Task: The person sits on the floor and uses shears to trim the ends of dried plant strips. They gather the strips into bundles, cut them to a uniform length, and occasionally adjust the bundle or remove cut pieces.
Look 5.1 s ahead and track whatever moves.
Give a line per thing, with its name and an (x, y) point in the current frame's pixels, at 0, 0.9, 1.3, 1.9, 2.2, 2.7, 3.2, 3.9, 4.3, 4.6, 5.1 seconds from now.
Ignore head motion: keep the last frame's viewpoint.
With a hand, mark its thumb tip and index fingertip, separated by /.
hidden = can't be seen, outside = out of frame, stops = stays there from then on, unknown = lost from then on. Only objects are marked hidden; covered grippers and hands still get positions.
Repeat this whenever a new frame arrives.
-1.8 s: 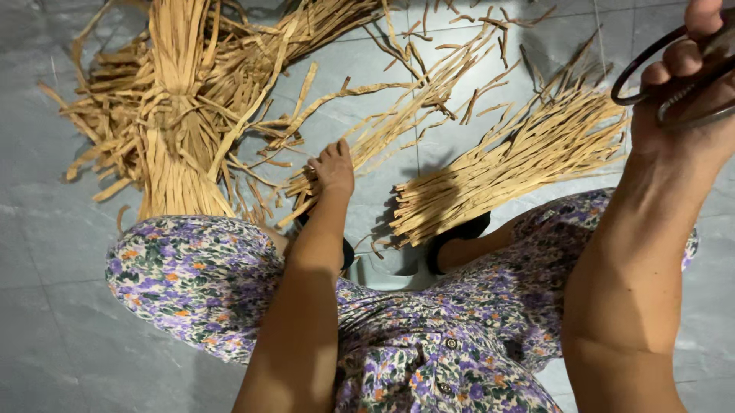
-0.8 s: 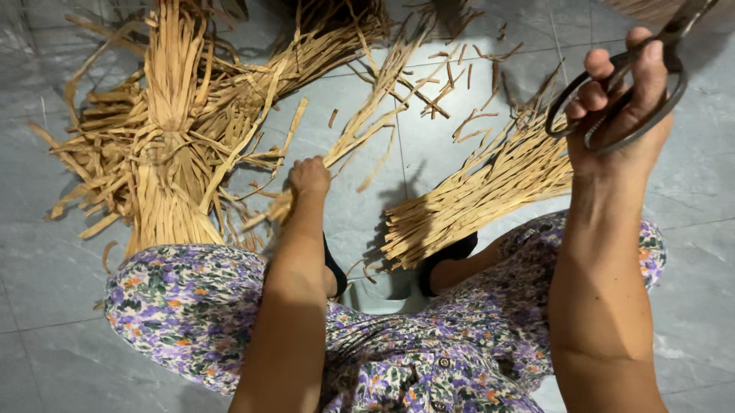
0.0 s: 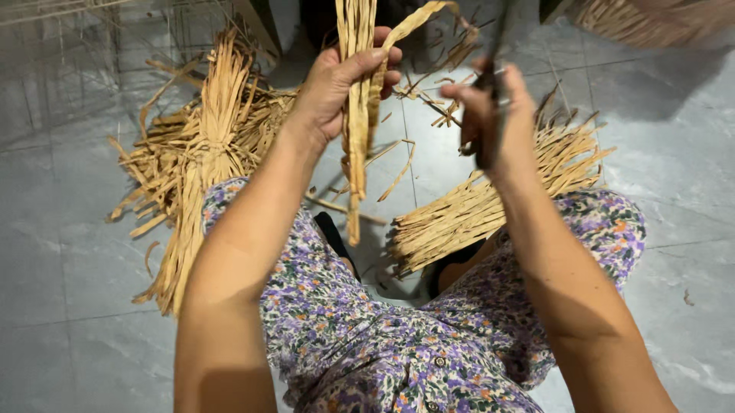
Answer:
black metal shears: (491, 86) (494, 104) (483, 96) (487, 96) (489, 94) (481, 92) (406, 140) (388, 240) (392, 216) (467, 155) (505, 102)
small bunch of dried strips: (358, 80) (341, 63) (359, 67) (359, 67) (359, 65) (360, 67) (361, 68) (335, 99) (321, 95) (322, 94) (362, 105)
left hand: (379, 53)/(386, 33) (318, 19)/(325, 25) (367, 40)/(369, 44) (368, 43)/(373, 46) (386, 56)/(387, 59) (387, 61)/(383, 53) (377, 47)/(388, 63) (329, 38)/(361, 42) (313, 36)/(341, 42) (304, 36)/(346, 52) (368, 109)/(386, 124)
right hand: (463, 87)/(476, 65) (475, 107)/(475, 96) (465, 96)/(466, 87) (475, 92)/(467, 90) (477, 91)/(469, 85) (460, 90)/(458, 84) (391, 161)/(408, 134) (384, 247)/(382, 223) (392, 236)/(392, 210) (439, 165)/(442, 138) (479, 122)/(487, 95)

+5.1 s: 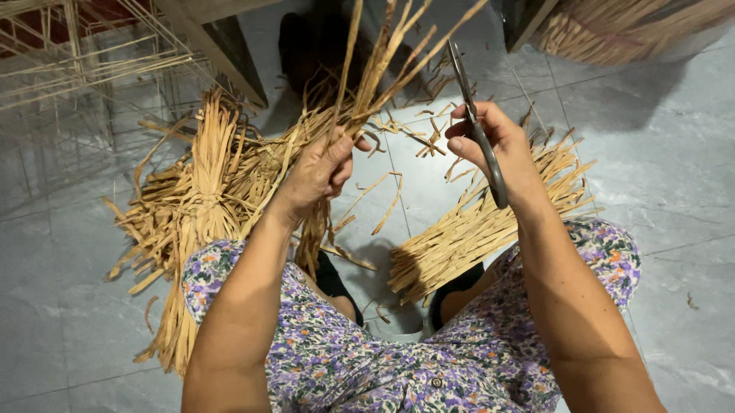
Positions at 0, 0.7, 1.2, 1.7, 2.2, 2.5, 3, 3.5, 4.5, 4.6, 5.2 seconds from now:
black metal shears: (474, 122) (470, 130) (450, 138) (452, 137) (450, 133) (450, 131) (473, 125) (456, 130) (480, 122) (480, 123) (455, 143)
small bunch of dried strips: (342, 135) (331, 136) (336, 134) (336, 134) (343, 139) (338, 138) (360, 145) (361, 140) (351, 141) (354, 144) (304, 147)
left hand: (347, 139)/(366, 151) (346, 138)/(355, 139) (356, 144)/(360, 140) (357, 144)/(359, 140) (365, 152)/(367, 142) (361, 149)/(362, 140) (373, 163)/(376, 157) (365, 160)/(363, 140) (360, 162)/(361, 148) (363, 166)/(364, 151) (316, 125)/(338, 121)
right hand: (452, 142)/(458, 116) (445, 155)/(453, 132) (432, 164)/(441, 146) (433, 161)/(443, 148) (430, 158)/(442, 141) (433, 157)/(444, 138) (448, 142)/(460, 125) (435, 157)/(445, 131) (459, 136)/(465, 121) (457, 136)/(463, 122) (439, 158)/(438, 161)

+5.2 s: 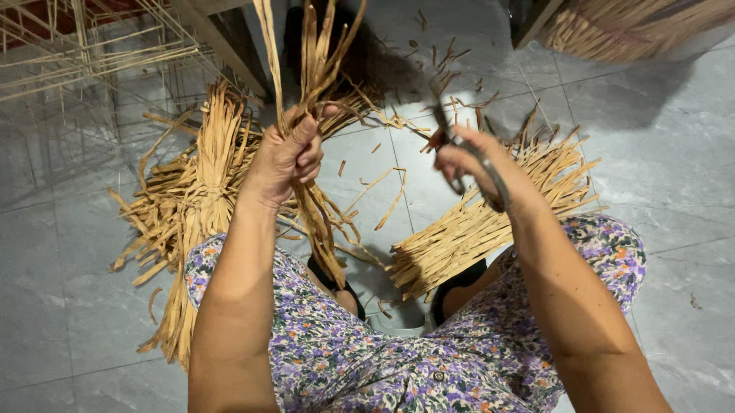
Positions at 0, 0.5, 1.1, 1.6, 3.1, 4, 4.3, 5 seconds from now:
black metal shears: (454, 138) (425, 133) (441, 122) (386, 140) (703, 163) (618, 69) (596, 74) (512, 107)
small bunch of dried strips: (301, 143) (317, 147) (319, 145) (354, 144) hidden hidden hidden hidden
left hand: (312, 121)/(335, 116) (331, 133)/(353, 127) (339, 135)/(357, 130) (333, 86)/(354, 103) (426, 252)/(430, 237) (396, 115)/(381, 101) (393, 103)/(375, 97) (486, 146)/(487, 134)
right hand: (437, 153)/(436, 156) (404, 145)/(401, 135) (420, 137)/(425, 130) (378, 173)/(386, 122) outside/(733, 158) (616, 65)/(605, 64) (592, 71)/(582, 70) (496, 97)/(506, 83)

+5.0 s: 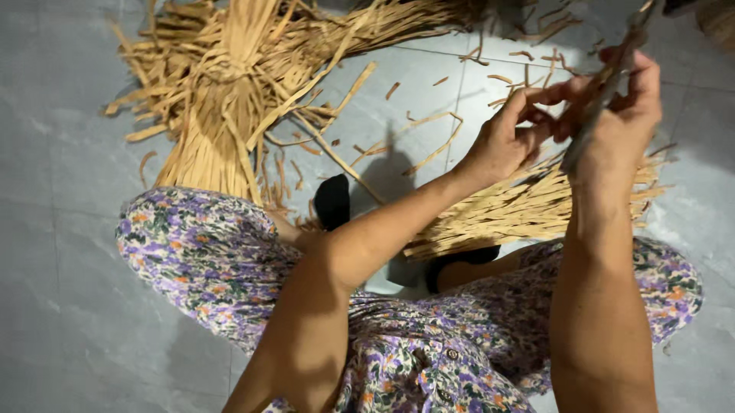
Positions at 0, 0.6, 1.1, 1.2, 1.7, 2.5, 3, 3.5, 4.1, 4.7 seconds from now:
black metal shears: (609, 86) (614, 83) (600, 88) (597, 89) (599, 86) (555, 86) (486, 84) (500, 86) (444, 150) (417, 215)
thin bunch of a few long dried strips: (327, 67) (323, 98) (312, 105) (337, 99) (374, 130) (416, 63) (425, 19) (434, 28) (392, 57) (367, 77)
left hand: (550, 125)/(556, 112) (339, 97)/(339, 95) (310, 123)/(299, 113) (343, 121)/(334, 109) (344, 167)/(331, 165) (418, 62)/(424, 79) outside outside outside outside
right hand: (596, 66)/(614, 53) (590, 76)/(606, 63) (574, 73)/(582, 70) (575, 72)/(583, 68) (574, 75)/(584, 68) (529, 76)/(541, 67) (462, 97)/(468, 85) (461, 110)/(482, 90) (422, 167)/(428, 162) (412, 226)/(412, 224)

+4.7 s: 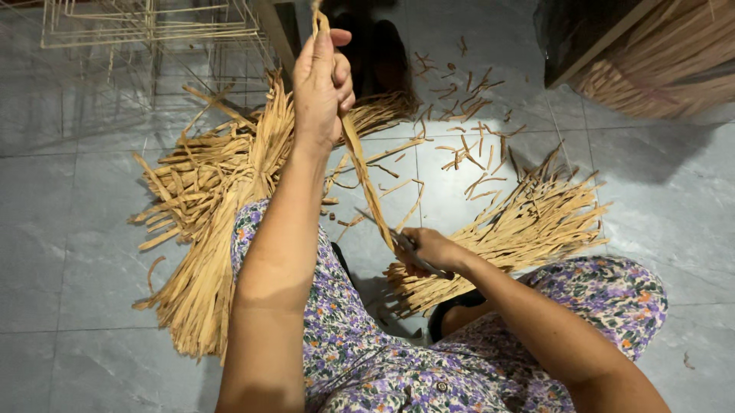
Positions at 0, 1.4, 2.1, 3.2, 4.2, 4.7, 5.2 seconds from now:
black metal shears: (404, 245) (497, 133) (457, 149) outside hidden hidden hidden
large bundle of trimmed dried strips: (505, 232) (505, 232) (505, 232) (505, 232) (514, 203) (474, 152) (479, 146)
thin bunch of a few long dried strips: (347, 126) (428, 121) (423, 129) hidden hidden hidden hidden
left hand: (318, 35)/(345, 40) (440, 117)/(443, 135) (432, 93)/(448, 99) (462, 248)/(457, 230) (450, 269)/(443, 217) (431, 209)/(425, 162) (453, 206)/(423, 176)
right hand: (401, 256)/(401, 254) (465, 153)/(474, 135) (424, 170)/(434, 151) outside (474, 258)/(473, 253) (462, 206)/(458, 203) (456, 202)/(450, 205)

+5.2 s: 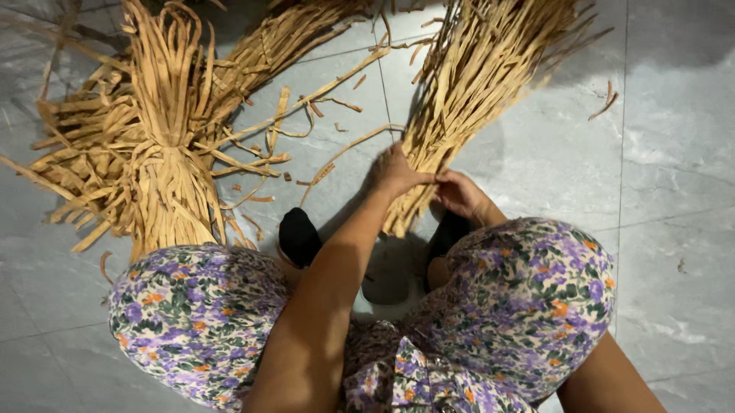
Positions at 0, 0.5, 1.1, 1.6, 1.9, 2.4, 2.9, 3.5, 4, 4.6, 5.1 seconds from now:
large bundle of trimmed dried strips: (465, 98) (541, 85) (569, 54) (458, 101) hidden hidden hidden hidden hidden outside outside
left hand: (436, 180)/(396, 139) (456, 171)/(442, 120) (461, 152)/(459, 106) (497, 110)/(496, 75) (421, 117)/(445, 74) (416, 214)/(443, 168) (466, 388)/(442, 337) (404, 269)/(399, 189) (372, 237)/(384, 213) (281, 270)/(203, 236) (269, 313)/(178, 293)
right hand: (441, 173)/(434, 175) (451, 167)/(455, 146) (466, 145)/(470, 124) (476, 131)/(481, 20) (400, 213)/(374, 8) (440, 249)/(355, 158) (443, 260)/(376, 176) (707, 208)/(639, 121) (551, 197)/(481, 147) (390, 51)/(391, 50) (407, 155)/(402, 142)

